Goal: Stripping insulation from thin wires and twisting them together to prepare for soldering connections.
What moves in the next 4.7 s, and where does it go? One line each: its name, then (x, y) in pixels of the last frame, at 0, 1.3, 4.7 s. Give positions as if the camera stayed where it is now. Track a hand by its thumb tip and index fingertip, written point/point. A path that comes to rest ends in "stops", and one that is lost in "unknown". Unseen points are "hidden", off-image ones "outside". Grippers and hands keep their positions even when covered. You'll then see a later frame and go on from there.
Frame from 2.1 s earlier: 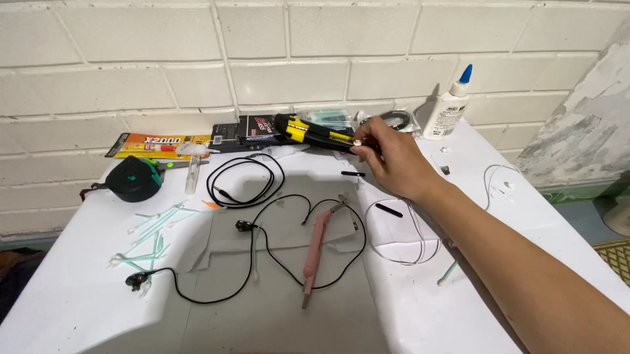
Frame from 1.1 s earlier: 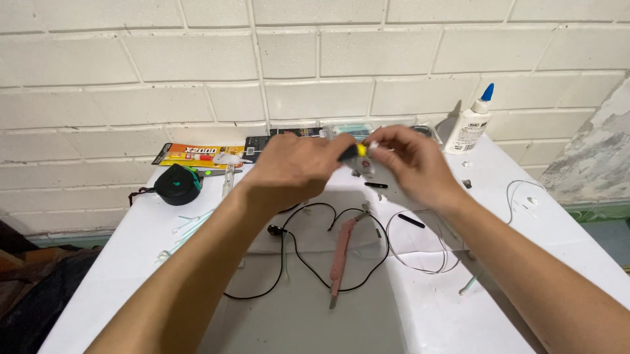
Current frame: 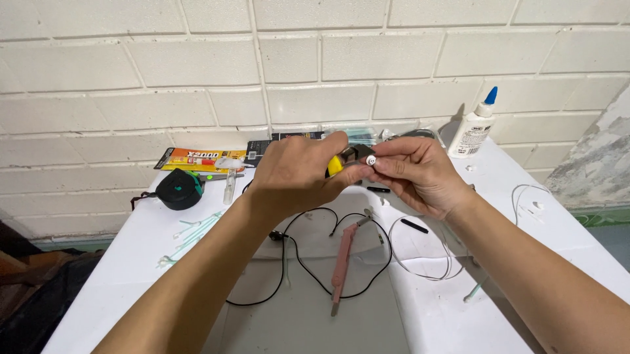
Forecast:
yellow and black utility knife: (339, 162) (337, 162) (55, 188)
right hand: (382, 166)/(375, 151) (376, 161)/(365, 151) outside

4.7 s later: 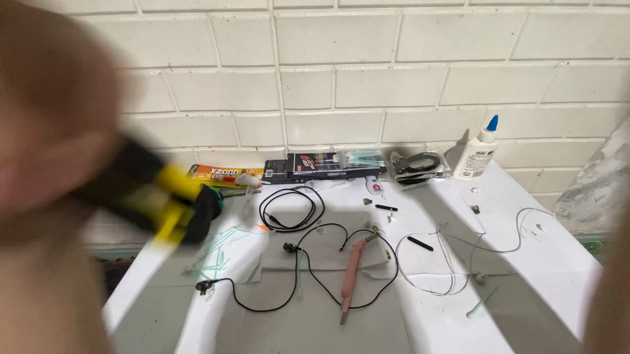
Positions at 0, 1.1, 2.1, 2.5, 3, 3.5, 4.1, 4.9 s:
yellow and black utility knife: (148, 192) (284, 216) (285, 220) (285, 221) (284, 221) (285, 222) (283, 221) (269, 219)
left hand: outside/(16, 160) (365, 194)/(348, 199) (372, 216)/(354, 203) (375, 216)/(353, 199) (377, 219)/(358, 199) (376, 220)/(357, 203) (379, 220)/(355, 201) (354, 199)/(329, 197)
right hand: outside/(537, 27) (371, 195)/(365, 191) (381, 210)/(371, 194) (383, 213)/(369, 191) (383, 215)/(368, 195) (383, 216)/(370, 197) (382, 213)/(369, 197) (381, 192)/(373, 184)

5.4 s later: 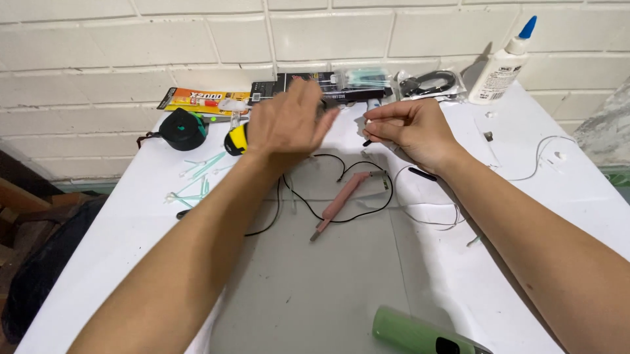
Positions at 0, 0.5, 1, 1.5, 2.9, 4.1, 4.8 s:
yellow and black utility knife: (243, 138) (309, 97) (272, 137) (278, 137) (273, 136) (282, 139) (381, 137)
small white earbud piece: (368, 121) (377, 111) (380, 131) hidden (383, 134) (387, 152) (401, 147)
left hand: (335, 109)/(315, 101) (338, 105)/(312, 82) (387, 141)/(358, 120) (394, 150)/(367, 124) (389, 141)/(355, 121) (395, 163)/(363, 136) (413, 162)/(374, 127)
right hand: (366, 130)/(366, 115) (383, 117)/(377, 104) (388, 133)/(379, 118) (389, 144)/(387, 131) (389, 136)/(384, 126) (388, 155)/(380, 141) (407, 151)/(394, 138)

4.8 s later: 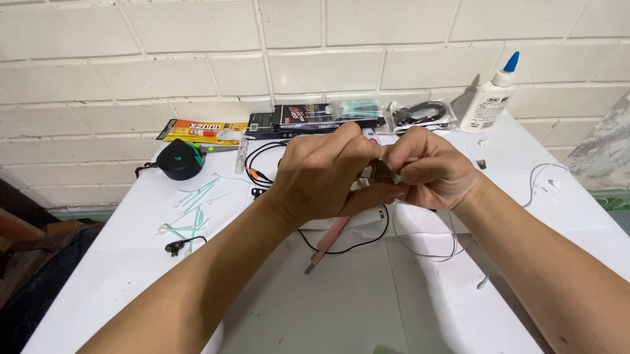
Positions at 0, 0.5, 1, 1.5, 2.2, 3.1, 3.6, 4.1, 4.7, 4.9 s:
yellow and black utility knife: (374, 172) (388, 169) (397, 170) (393, 165) (388, 158) (280, 175) (273, 172) (271, 171) (255, 172) (256, 176)
small white earbud piece: (396, 179) (410, 177) (408, 175) (408, 173) (401, 166) (393, 166) (389, 166) (388, 155) (388, 144) (379, 154)
left hand: (407, 196)/(367, 162) (415, 192)/(386, 160) (417, 186)/(389, 163) (414, 180)/(380, 159) (409, 173)/(372, 153) (398, 173)/(358, 162) (391, 172)/(371, 148) (392, 174)/(365, 155) (354, 152)/(335, 140) (367, 167)/(340, 147)
right hand: (402, 183)/(389, 170) (415, 174)/(402, 173) (418, 171)/(405, 179) (409, 169)/(403, 173) (410, 159)/(397, 169) (399, 163)/(392, 158) (397, 164)/(387, 158) (395, 163)/(385, 157) (397, 152)/(392, 128) (390, 157)/(383, 132)

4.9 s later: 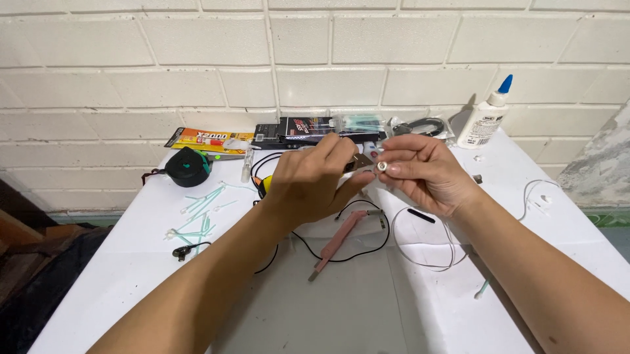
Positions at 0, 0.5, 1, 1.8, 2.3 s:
small white earbud piece: (382, 166) (375, 175) stops
right hand: (392, 169)/(386, 146) (384, 177)/(373, 148) (384, 177)/(374, 156) (384, 175)/(374, 153) (379, 175)/(374, 160)

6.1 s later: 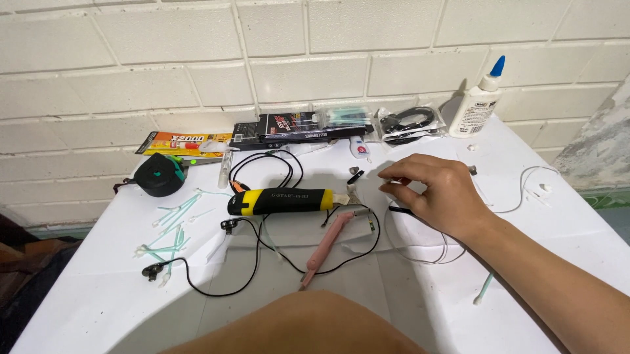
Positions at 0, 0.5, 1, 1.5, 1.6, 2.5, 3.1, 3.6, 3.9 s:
small white earbud piece: hidden (388, 172) (380, 169) (381, 166) (381, 165) (384, 160) (379, 163) (362, 178) (365, 183)
right hand: (388, 185)/(381, 174) (391, 178)/(384, 164) (386, 172)/(380, 162) (372, 179)/(360, 173) (373, 178)/(362, 174) (400, 159)/(394, 148) (392, 161)/(385, 152) (376, 190)/(368, 173) (376, 184)/(375, 184)

